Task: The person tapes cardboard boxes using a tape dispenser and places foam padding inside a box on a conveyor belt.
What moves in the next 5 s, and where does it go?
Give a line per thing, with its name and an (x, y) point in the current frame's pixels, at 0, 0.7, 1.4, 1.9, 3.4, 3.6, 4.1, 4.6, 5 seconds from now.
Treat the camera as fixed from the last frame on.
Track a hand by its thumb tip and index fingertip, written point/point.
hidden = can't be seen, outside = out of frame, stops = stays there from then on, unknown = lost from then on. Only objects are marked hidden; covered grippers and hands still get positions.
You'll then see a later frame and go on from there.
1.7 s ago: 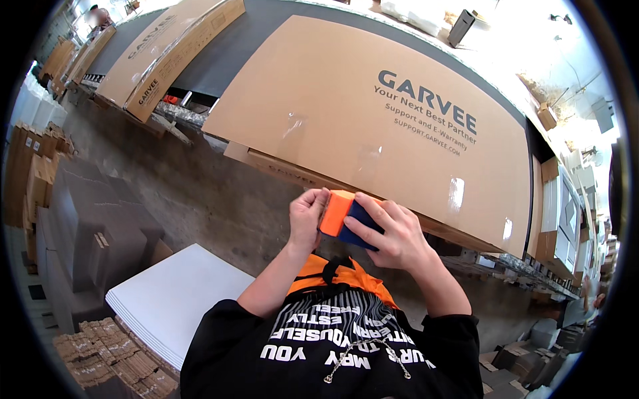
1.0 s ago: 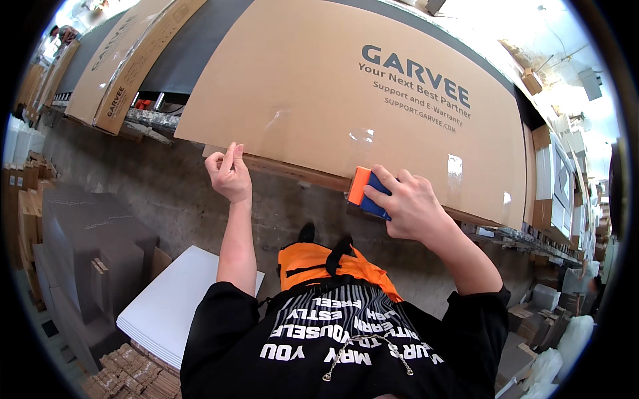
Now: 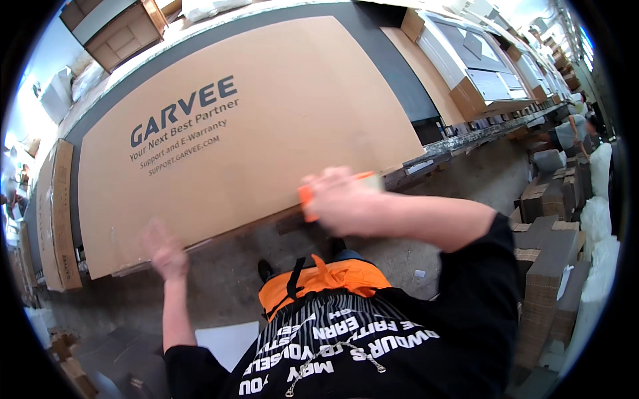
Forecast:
orange and blue tape dispenser: (341, 194) (397, 185) (329, 171) (353, 171) (182, 135) stops
large GARVEE cardboard box: (235, 140) (235, 140) (235, 140) (235, 140) (205, 135) (203, 135) (202, 135) (185, 161) (181, 171)
left hand: (172, 239)/(157, 223) (361, 180)/(342, 140) (163, 263)/(135, 230) (125, 254)/(118, 242) (219, 201)/(214, 180) (219, 200)/(214, 178) (198, 227)/(190, 204) (197, 296)/(159, 256) (183, 274)/(166, 262)
right hand: (341, 224)/(330, 209) (386, 196)/(375, 180) (341, 183)/(340, 150) (371, 177)/(364, 162) (267, 47)/(275, 39) (290, 36)/(305, 39) (319, 65)/(334, 71) (303, 182)/(325, 181) (303, 209)/(313, 189)

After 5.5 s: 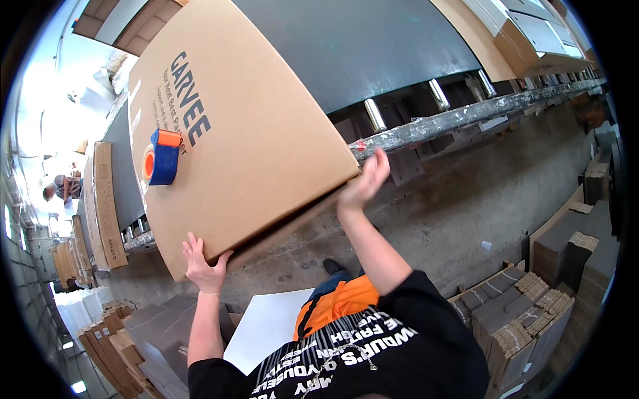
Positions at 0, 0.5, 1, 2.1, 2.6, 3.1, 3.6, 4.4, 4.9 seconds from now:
orange and blue tape dispenser: (160, 160) (160, 160) (167, 164) (313, 218) (339, 290) (140, 263) (194, 269) (335, 180) (251, 271)
large GARVEE cardboard box: (220, 135) (183, 142) (187, 148) stops
left hand: (230, 254)/(196, 239) (290, 208)/(275, 175) (297, 206)/(290, 183) (278, 208)/(300, 140) (216, 258)/(198, 218) (193, 269)/(160, 241) (192, 268)/(161, 243) (244, 246)/(214, 206) (242, 240)/(231, 197)
right hand: (376, 163)/(378, 151) (189, 153)/(205, 127) (177, 153)/(178, 139) (322, 238)/(323, 216) (342, 288)/(353, 276) (161, 272)/(154, 252) (204, 289)/(208, 281) (359, 182)/(340, 147) (258, 278)/(264, 248)

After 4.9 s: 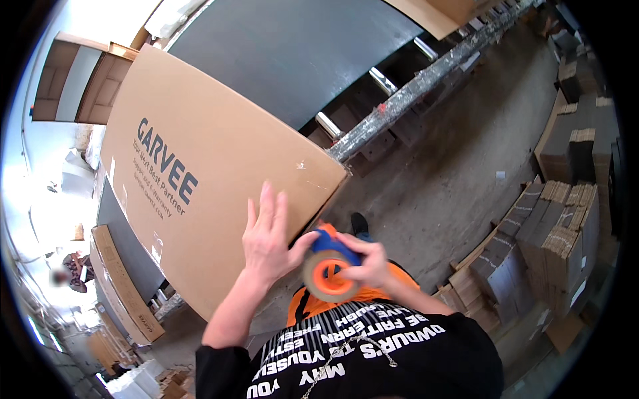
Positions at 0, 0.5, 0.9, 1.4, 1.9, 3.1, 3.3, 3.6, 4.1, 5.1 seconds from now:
orange and blue tape dispenser: (332, 266) (305, 260) (261, 308) (224, 331) (252, 321) (331, 327) (340, 294) (361, 254) (309, 195) (347, 218)
left hand: (312, 237)/(287, 196) (334, 194)/(326, 185) (275, 257)/(276, 247) (233, 316)/(238, 306) (227, 310)/(243, 306) (237, 239)/(215, 191) (264, 126)/(241, 93) (268, 258)/(249, 215) (292, 190)/(271, 144) (190, 269)/(170, 266)
right hand: (341, 270)/(333, 239) (318, 269)/(318, 230) (266, 320)/(269, 292) (225, 343)/(232, 325) (256, 328)/(257, 312) (331, 342)/(342, 324) (342, 311)/(349, 288) (370, 264)/(370, 236) (320, 184)/(288, 180) (365, 230)/(355, 195)

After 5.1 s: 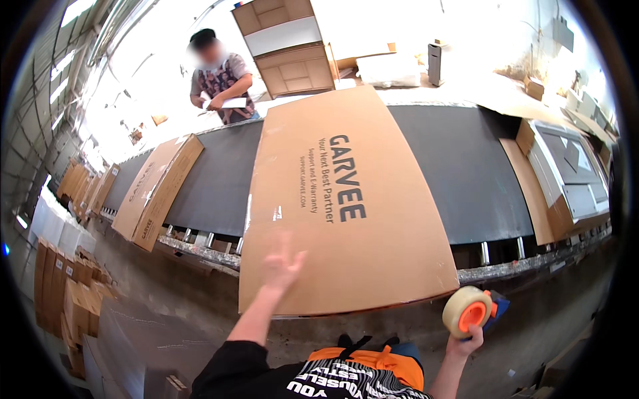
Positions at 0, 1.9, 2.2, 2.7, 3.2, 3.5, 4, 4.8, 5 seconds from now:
orange and blue tape dispenser: (472, 312) (386, 162) stops
large GARVEE cardboard box: (334, 204) (363, 183) (367, 183) (374, 165) (339, 186) (337, 184) (338, 193) (376, 217) (383, 218)
left hand: (304, 258)/(286, 237) (225, 196)/(232, 199) (214, 208)/(222, 210) (320, 324)/(315, 322) (264, 186)/(250, 176) (274, 159)/(269, 165) (260, 167)/(260, 178) (262, 284)/(260, 290) (278, 284)/(253, 275)
right hand: (475, 327)/(479, 304) (439, 285)/(454, 274) (445, 271)/(457, 258) (457, 120)/(452, 118) (426, 170)/(436, 161) (386, 281)/(407, 276) (381, 276)/(408, 269) (447, 284)/(446, 266) (440, 281)/(440, 271)

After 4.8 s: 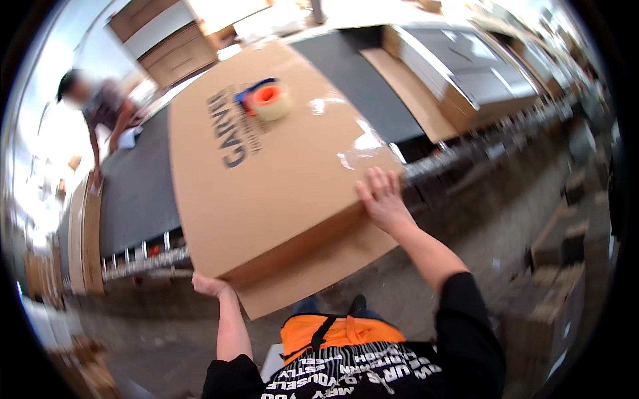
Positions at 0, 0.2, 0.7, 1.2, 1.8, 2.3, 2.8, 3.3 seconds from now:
orange and blue tape dispenser: (266, 101) (266, 101) (266, 101) (266, 101) (266, 101) (266, 101) (263, 123) (363, 174)
large GARVEE cardboard box: (275, 160) (279, 158) (279, 163) (273, 169) (268, 170) (252, 168) (238, 162) (238, 162)
left hand: (200, 263)/(203, 270) (211, 257)/(186, 257) (287, 246)/(277, 205) (279, 245)/(275, 207) (277, 261)/(271, 221) (324, 247)/(321, 203) (326, 250)/(327, 211) (316, 244)/(314, 201)
right hand: (371, 202)/(360, 183) (362, 200)/(356, 191) (397, 219)/(404, 216) (381, 214)/(385, 224) (371, 208)/(356, 217) (359, 235)/(370, 216) (266, 116)/(262, 98) (368, 172)/(375, 159)

